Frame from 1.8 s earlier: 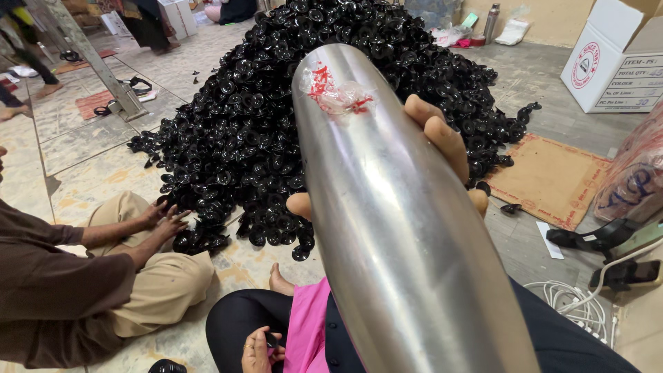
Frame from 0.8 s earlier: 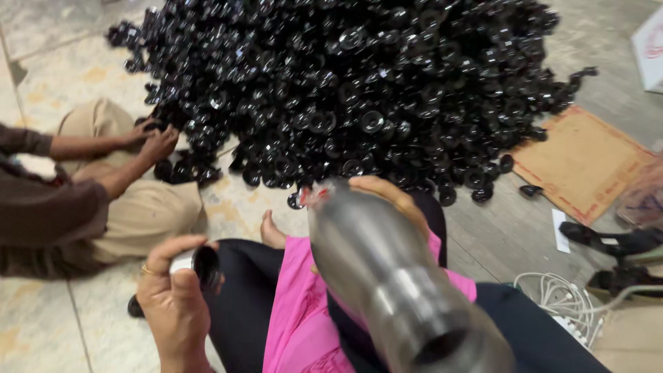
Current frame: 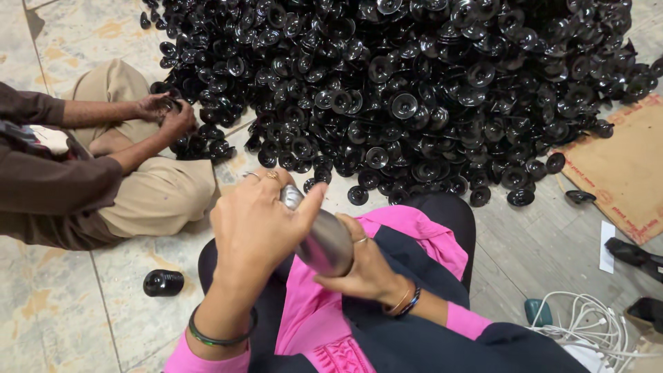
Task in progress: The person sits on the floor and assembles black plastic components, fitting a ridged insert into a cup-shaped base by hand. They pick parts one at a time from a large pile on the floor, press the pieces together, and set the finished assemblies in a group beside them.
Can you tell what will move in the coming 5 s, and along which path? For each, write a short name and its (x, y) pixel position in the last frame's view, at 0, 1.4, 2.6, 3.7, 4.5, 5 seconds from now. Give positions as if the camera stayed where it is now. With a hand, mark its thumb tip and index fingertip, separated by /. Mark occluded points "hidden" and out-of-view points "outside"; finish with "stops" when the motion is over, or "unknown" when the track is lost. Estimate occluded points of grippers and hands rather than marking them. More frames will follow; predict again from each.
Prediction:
stainless steel bottle: (324, 243) (326, 285) (592, 265) (597, 281) (598, 344) (598, 344)
steel bottle cap: (291, 198) (285, 304) outside outside outside outside
left hand: (322, 195)/(291, 190) (335, 253)/(326, 239) (291, 287)/(274, 284) (261, 254)/(246, 234) unknown
right hand: (318, 287)/(333, 213) (308, 306)/(306, 249) (563, 249)/(629, 276) (517, 272)/(534, 269) (440, 221)/(453, 211) (396, 218)/(401, 209)

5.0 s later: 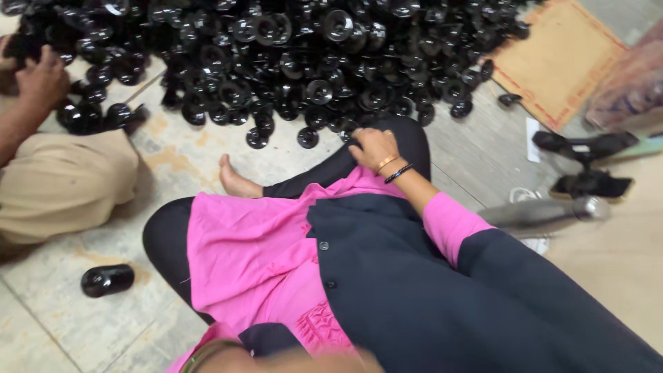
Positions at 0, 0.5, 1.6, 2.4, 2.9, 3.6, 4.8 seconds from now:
stack of black plastic discs: hidden hidden (243, 169) (259, 161) (255, 162) (265, 165) (256, 165)
left hand: outside/(416, 357) (300, 218)/(301, 209) (236, 148)/(236, 154) (250, 147)/(257, 147) (266, 152)/(260, 147) (254, 146)/(261, 149) (254, 149)/(251, 151)
right hand: (351, 146)/(354, 136) (321, 96)/(315, 89) (259, 151)/(255, 141) (265, 153)/(257, 147) (265, 148)/(263, 149) (276, 155)/(274, 153) (284, 133)/(271, 124)

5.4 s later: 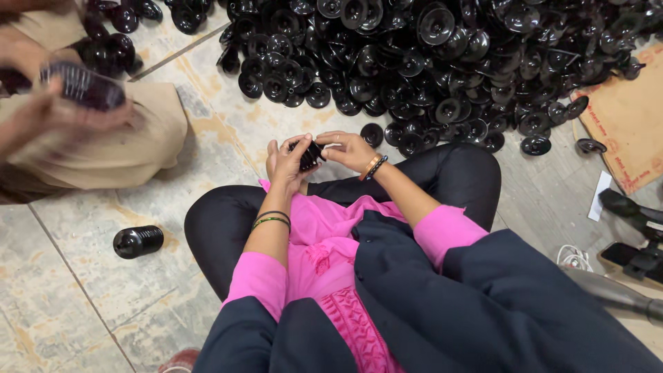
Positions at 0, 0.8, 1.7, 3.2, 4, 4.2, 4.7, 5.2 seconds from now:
stack of black plastic discs: (310, 154) (305, 150) (304, 151) (309, 151) (311, 149) (317, 135) (312, 138) (184, 191)
left hand: (307, 137)/(304, 138) (307, 137)/(301, 135) (303, 138)/(293, 135) (305, 140)/(303, 132) (312, 141)/(302, 125) (295, 107)/(300, 106) (284, 136)/(277, 124) (178, 250)/(134, 265)
right hand: (324, 155)/(316, 143) (344, 133)/(347, 113) (380, 115)/(379, 112) (374, 113)/(379, 97) (334, 145)/(326, 131) (330, 126)/(325, 115) (305, 146)/(306, 118) (184, 204)/(190, 178)

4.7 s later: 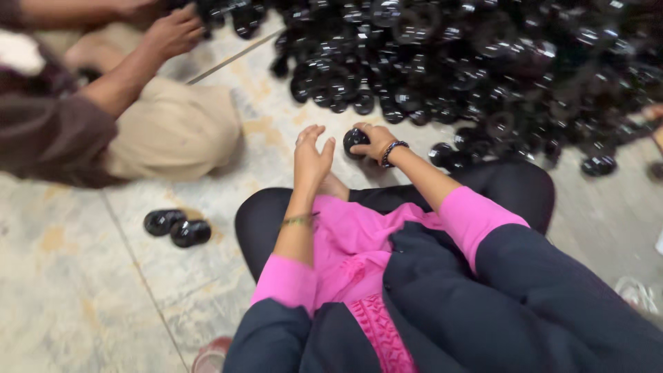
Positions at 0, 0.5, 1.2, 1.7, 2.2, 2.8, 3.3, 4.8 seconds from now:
stack of black plastic discs: (356, 143) (232, 187) (191, 214) stops
stack of black plastic discs: hidden hidden hidden hidden hidden (366, 178) (372, 165) (371, 165)
left hand: (330, 140)/(323, 128) (222, 241)/(182, 251) (220, 239)/(184, 247) (246, 245)/(232, 234) (375, 268)/(374, 250) (363, 161)/(342, 155) (366, 126)/(382, 138) (390, 147)/(382, 142)
right hand: (347, 150)/(350, 122) (230, 199)/(237, 174) (253, 179)/(252, 158) (337, 190)/(357, 186) (387, 208)/(383, 193) (375, 178)/(375, 166) (446, 150)/(446, 145) (425, 145)/(425, 140)

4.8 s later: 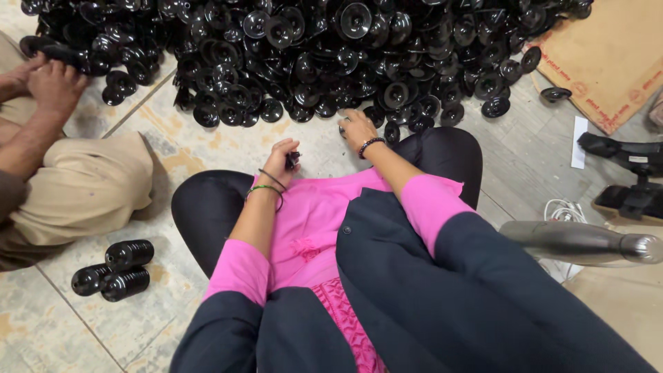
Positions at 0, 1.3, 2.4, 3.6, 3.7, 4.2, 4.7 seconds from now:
stack of black plastic discs: (292, 160) (303, 150) (315, 155) (309, 151) (311, 153) (308, 152) (308, 144)
left hand: (302, 137)/(297, 136) (293, 126)/(302, 132) (320, 144)/(319, 141) (306, 133)/(309, 136) (307, 135)/(309, 136) (316, 141)/(309, 137) (295, 127)/(302, 131)
right hand: (337, 127)/(336, 123) (373, 109)/(387, 88) (324, 147)/(323, 148) (319, 156)/(315, 136) (322, 154)/(314, 139) (321, 137)/(318, 131) (321, 138)/(316, 123)

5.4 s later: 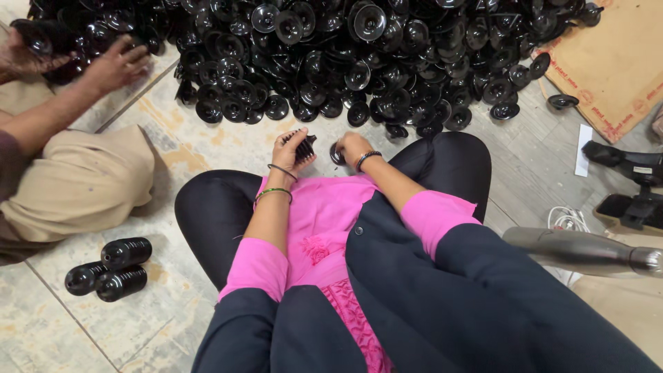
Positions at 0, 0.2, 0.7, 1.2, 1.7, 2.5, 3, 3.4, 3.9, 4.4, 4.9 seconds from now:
stack of black plastic discs: (301, 148) (307, 148) (314, 147) (303, 146) (311, 146) (305, 143) (315, 146) (318, 140) (320, 141) (321, 141) (313, 142)
left hand: (306, 125)/(301, 130) (310, 129)/(305, 132) (317, 135)/(309, 132) (306, 130)/(302, 131) (322, 142)/(310, 131) (308, 129)/(302, 129) (325, 139)/(312, 129) (297, 120)/(311, 123) (301, 122)/(310, 126) (299, 122)/(311, 124) (306, 126)/(308, 126)
right hand: (333, 149)/(328, 142) (327, 133)/(323, 129) (330, 124)/(329, 120) (329, 131)/(334, 125) (331, 139)/(326, 139) (339, 125)/(339, 123) (335, 136)/(333, 140) (332, 132)/(330, 124) (332, 137)/(331, 127) (325, 144)/(332, 127) (314, 147)/(324, 121)

